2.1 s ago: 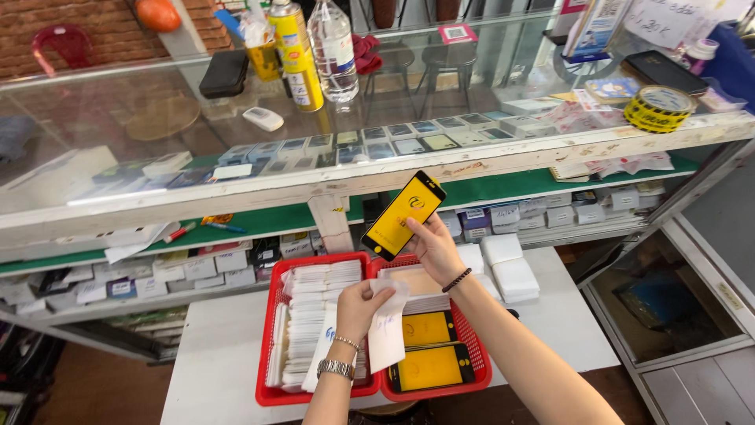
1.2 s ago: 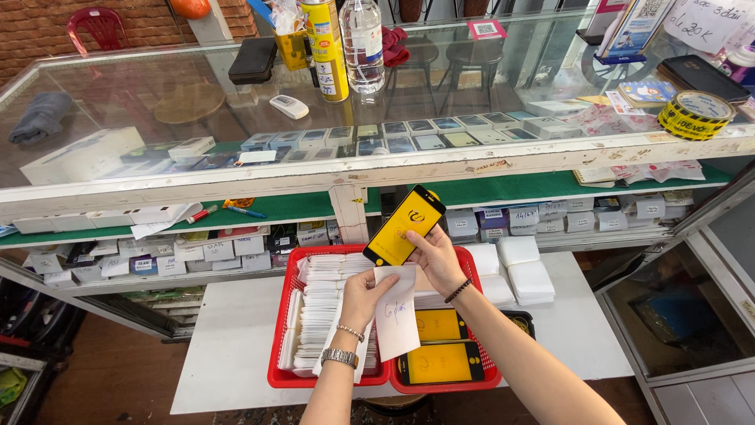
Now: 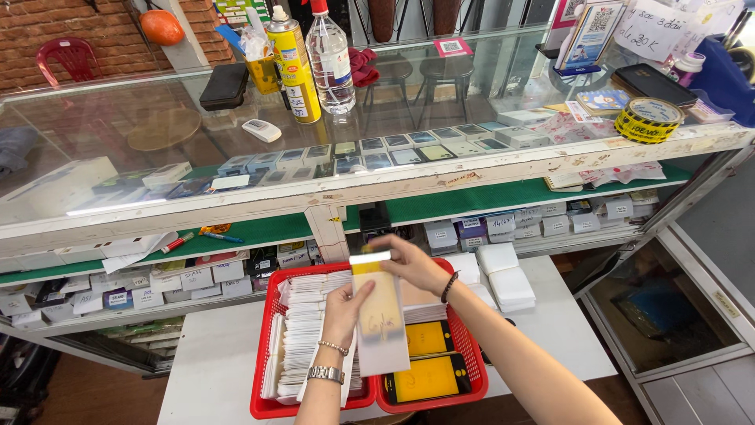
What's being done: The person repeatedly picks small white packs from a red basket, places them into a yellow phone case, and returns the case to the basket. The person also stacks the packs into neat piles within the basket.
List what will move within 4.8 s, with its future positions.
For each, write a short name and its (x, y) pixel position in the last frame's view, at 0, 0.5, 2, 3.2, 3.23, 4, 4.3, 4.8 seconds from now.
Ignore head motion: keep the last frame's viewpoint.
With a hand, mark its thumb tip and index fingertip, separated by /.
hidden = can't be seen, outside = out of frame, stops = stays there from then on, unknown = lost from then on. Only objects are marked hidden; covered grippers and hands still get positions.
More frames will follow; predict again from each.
yellow screen protector: (377, 297) (392, 308) (418, 292) hidden hidden hidden hidden hidden
white sleeve: (381, 319) (391, 306) (416, 294) (416, 294) (416, 294) hidden hidden hidden
yellow screen protector: (422, 339) (422, 339) (420, 343) (403, 245) (401, 246) (378, 323) (397, 299) (417, 293)
white sleeve: (320, 358) (320, 358) (347, 364) (375, 320) (374, 323) (376, 323) (397, 298) (417, 292)
white sleeve: hidden hidden hidden hidden hidden hidden (323, 360) (346, 349)
left hand: (370, 284)/(375, 283) (365, 293)/(363, 293) (343, 344)/(329, 334) (374, 299)/(378, 296) (373, 298)/(378, 296) (363, 289)/(366, 289) (371, 289)/(362, 286) (352, 349)/(319, 325)
right hand: (381, 266)/(371, 245) (404, 300)/(406, 277) (427, 348)/(424, 315) (408, 253)/(407, 238) (407, 254)/(405, 238) (393, 290)/(390, 268) (406, 310)/(386, 288) (411, 315)/(407, 303)

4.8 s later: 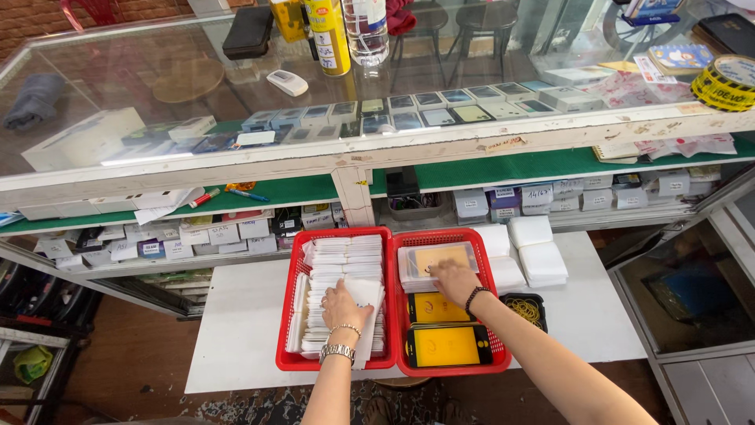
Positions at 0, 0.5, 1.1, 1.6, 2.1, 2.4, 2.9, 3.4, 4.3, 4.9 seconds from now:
yellow screen protector: (439, 307) (434, 308) (436, 308) (440, 210) (422, 216) (422, 228) (403, 289) (435, 263) (442, 259) (442, 259)
white sleeve: (366, 309) (366, 312) (364, 313) (394, 291) (402, 292) (397, 301) (401, 287) (435, 262) (443, 261) (443, 261)
white sleeve: hidden hidden hidden (342, 315) (342, 315) (350, 313) (362, 309) (372, 305) (363, 309) (366, 322)
left hand: (371, 310)/(340, 284) (368, 312)/(347, 280) (368, 297)/(363, 290) (406, 271)/(407, 271) (415, 275)/(417, 275) (405, 268)/(409, 275) (393, 250)/(396, 254) (381, 261)/(369, 253) (369, 310)/(343, 278) (364, 295)/(356, 291)
right hand: (431, 281)/(427, 269) (440, 316)/(437, 290) (439, 308)/(440, 287) (451, 213)/(451, 197) (434, 220)/(430, 209) (429, 229)/(430, 209) (409, 256)/(407, 232) (445, 262)/(427, 243) (441, 319)/(443, 286) (439, 316)/(446, 286)

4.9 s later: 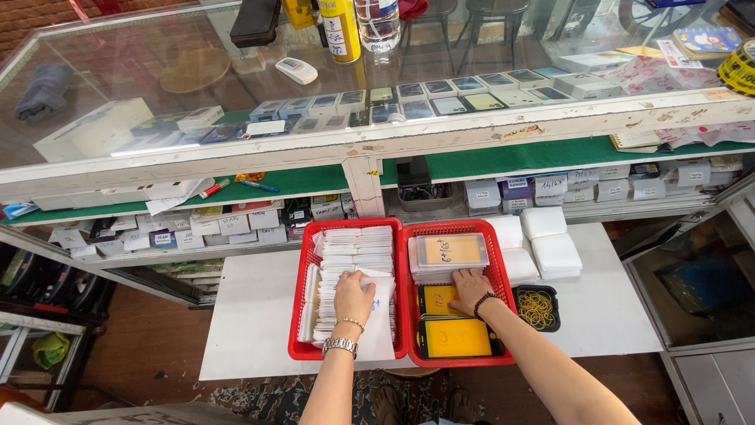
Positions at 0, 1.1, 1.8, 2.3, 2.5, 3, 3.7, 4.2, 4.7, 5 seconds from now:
yellow screen protector: (444, 300) (443, 205) (449, 199) (449, 202) (432, 219) (415, 263) (448, 250) (448, 249) hidden hidden
white sleeve: (375, 313) (409, 270) (415, 279) (407, 278) (407, 286) (416, 259) (450, 251) stops
yellow screen protector: (458, 338) (458, 338) (458, 338) (458, 338) (458, 338) (458, 338) (458, 338) (455, 319) (457, 211) (440, 193)
white sleeve: hidden hidden hidden hidden hidden (350, 309) (370, 298) (369, 296) (388, 280) (405, 257)
left hand: (373, 285)/(365, 281) (417, 257)/(416, 254) (422, 254)/(423, 253) (415, 248)/(418, 249) (415, 250)/(419, 252) (394, 227)/(395, 229) (381, 298)/(350, 276) (371, 297)/(347, 273) (390, 264)/(391, 267) (412, 255)/(409, 254)
right hand: (447, 307)/(454, 277) (446, 216)/(448, 199) (452, 209)/(450, 198) (450, 214)/(449, 201) (439, 225)/(439, 207) (421, 248)/(421, 222) (440, 282)/(441, 254) (447, 313)/(454, 298) (467, 214)/(464, 207) (449, 203)/(449, 187)

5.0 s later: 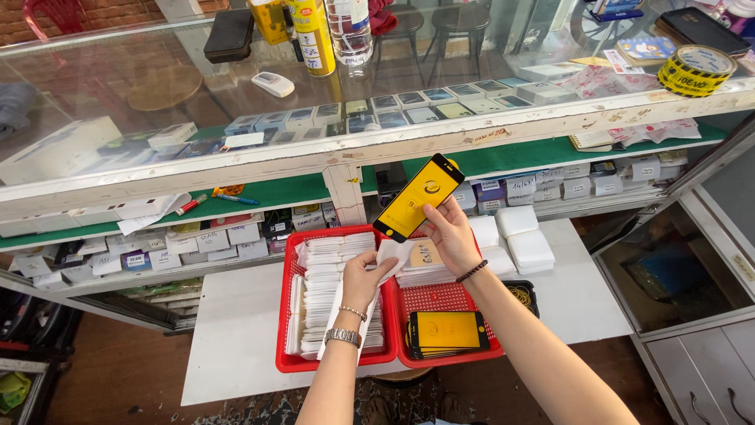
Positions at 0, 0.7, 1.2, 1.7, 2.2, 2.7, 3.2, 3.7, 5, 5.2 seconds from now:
yellow screen protector: (419, 197) (415, 202) (404, 218) (394, 258) (430, 254) (432, 252) hidden hidden hidden hidden
white sleeve: (389, 262) (393, 281) (403, 285) (388, 251) (430, 254) (430, 254) (430, 254) (430, 254) hidden hidden
yellow screen protector: (447, 329) (447, 329) (447, 329) (447, 329) (447, 329) (448, 321) (427, 213) (418, 212) (394, 281) (399, 267)
white sleeve: hidden hidden hidden (339, 319) (359, 306) (357, 309) (376, 291) (386, 278) (396, 279) (398, 265)
left hand: (395, 261)/(393, 260) (388, 260)/(396, 265) (401, 261)/(405, 264) (378, 242)/(372, 237) (370, 310)/(342, 291) (349, 309)/(330, 284) (380, 279)/(379, 280) (395, 272)/(393, 268) (392, 247)/(394, 251) (378, 246)/(377, 239)
right hand: (428, 207)/(427, 192) (424, 213)/(429, 179) (414, 206)/(418, 174) (401, 280)/(394, 246) (427, 283)/(420, 256) (432, 318)/(436, 301) (448, 210)/(448, 207) (438, 211)/(438, 207) (403, 241)/(395, 225) (397, 282)/(401, 243)

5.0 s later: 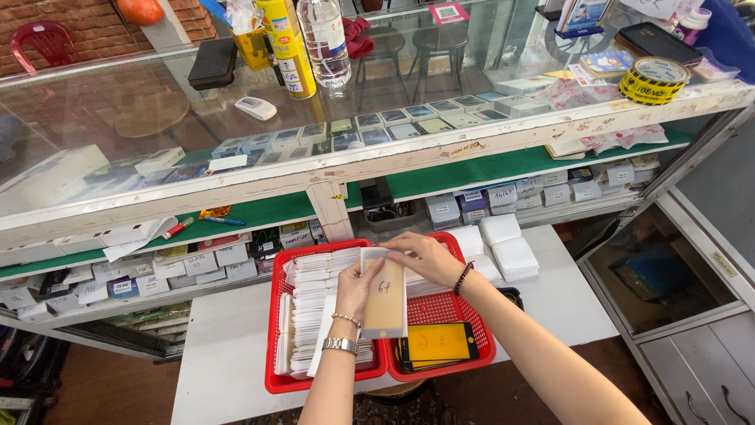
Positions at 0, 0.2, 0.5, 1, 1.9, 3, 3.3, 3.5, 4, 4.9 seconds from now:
yellow screen protector: (383, 295) (389, 281) (417, 268) (420, 267) hidden hidden hidden hidden hidden hidden
white sleeve: (383, 293) (385, 279) (416, 267) (420, 266) (420, 266) (420, 266) hidden hidden hidden hidden
yellow screen protector: (438, 341) (438, 341) (438, 341) (439, 344) (404, 227) (384, 280) (415, 269) (419, 268) (420, 265) hidden
white sleeve: hidden (330, 335) (330, 335) (345, 324) (380, 307) (379, 274) (414, 268) (417, 266) stops
yellow screen protector: hidden hidden hidden hidden (440, 344) (440, 344) (440, 344) (440, 344) (440, 335) (404, 222)
white sleeve: hidden hidden hidden hidden hidden (330, 337) (356, 324) (350, 324) (345, 319) (369, 299)
left hand: (381, 262)/(383, 265) (368, 261)/(367, 255) (367, 275)/(358, 268) (357, 325)/(320, 302) (385, 294)/(378, 294) (368, 260)/(365, 258) (359, 282)/(344, 276) (357, 327)/(327, 308) (351, 324)/(327, 302) (377, 280)/(378, 278)
right hand: (391, 254)/(383, 240) (387, 297)/(390, 257) (422, 272)/(402, 258) (428, 353)/(423, 325) (422, 220)/(418, 201) (392, 299)/(384, 256) (420, 266)/(403, 253) (416, 294)/(405, 262) (426, 341)/(427, 320) (422, 217)/(419, 200)

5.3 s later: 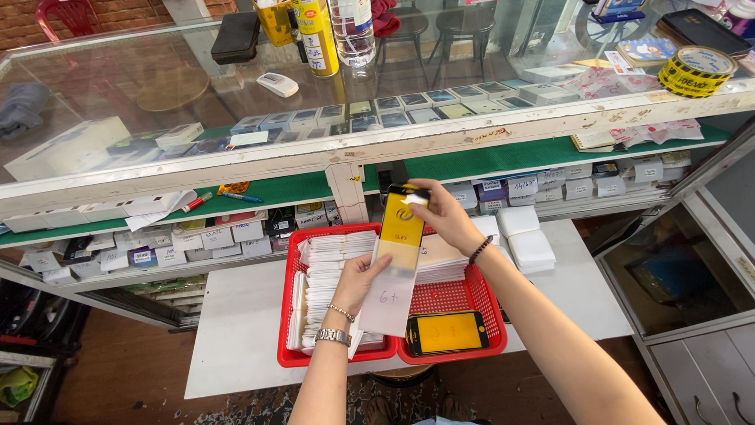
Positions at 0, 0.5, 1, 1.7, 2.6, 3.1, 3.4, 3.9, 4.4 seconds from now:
yellow screen protector: (401, 228) (403, 267) (434, 254) (433, 251) hidden hidden hidden hidden hidden
white sleeve: (388, 289) (403, 264) (432, 251) (432, 252) (432, 252) (432, 252) (432, 252) hidden hidden
yellow screen protector: (447, 333) (447, 333) (447, 333) (448, 315) (418, 201) (419, 206) (406, 223) (395, 270) (433, 249)
white sleeve: hidden (336, 317) (358, 307) (354, 307) (388, 274) (387, 280) (391, 287) (392, 269) (433, 250)
white sleeve: hidden hidden hidden hidden hidden hidden hidden (333, 319) (357, 310)
left hand: (388, 258)/(395, 259) (386, 256)/(382, 254) (365, 311)/(338, 292) (359, 307)/(334, 292) (390, 263)/(388, 262) (382, 256)/(388, 257) (386, 258)/(394, 260) (371, 243)/(371, 242) (359, 299)/(336, 285)
right hand: (413, 212)/(410, 187) (412, 278)/(395, 251) (424, 285)/(423, 265) (440, 314)/(444, 297) (431, 202)/(429, 193) (428, 209)/(426, 195) (416, 212)/(418, 193) (393, 271)/(393, 230) (425, 276)/(417, 243)

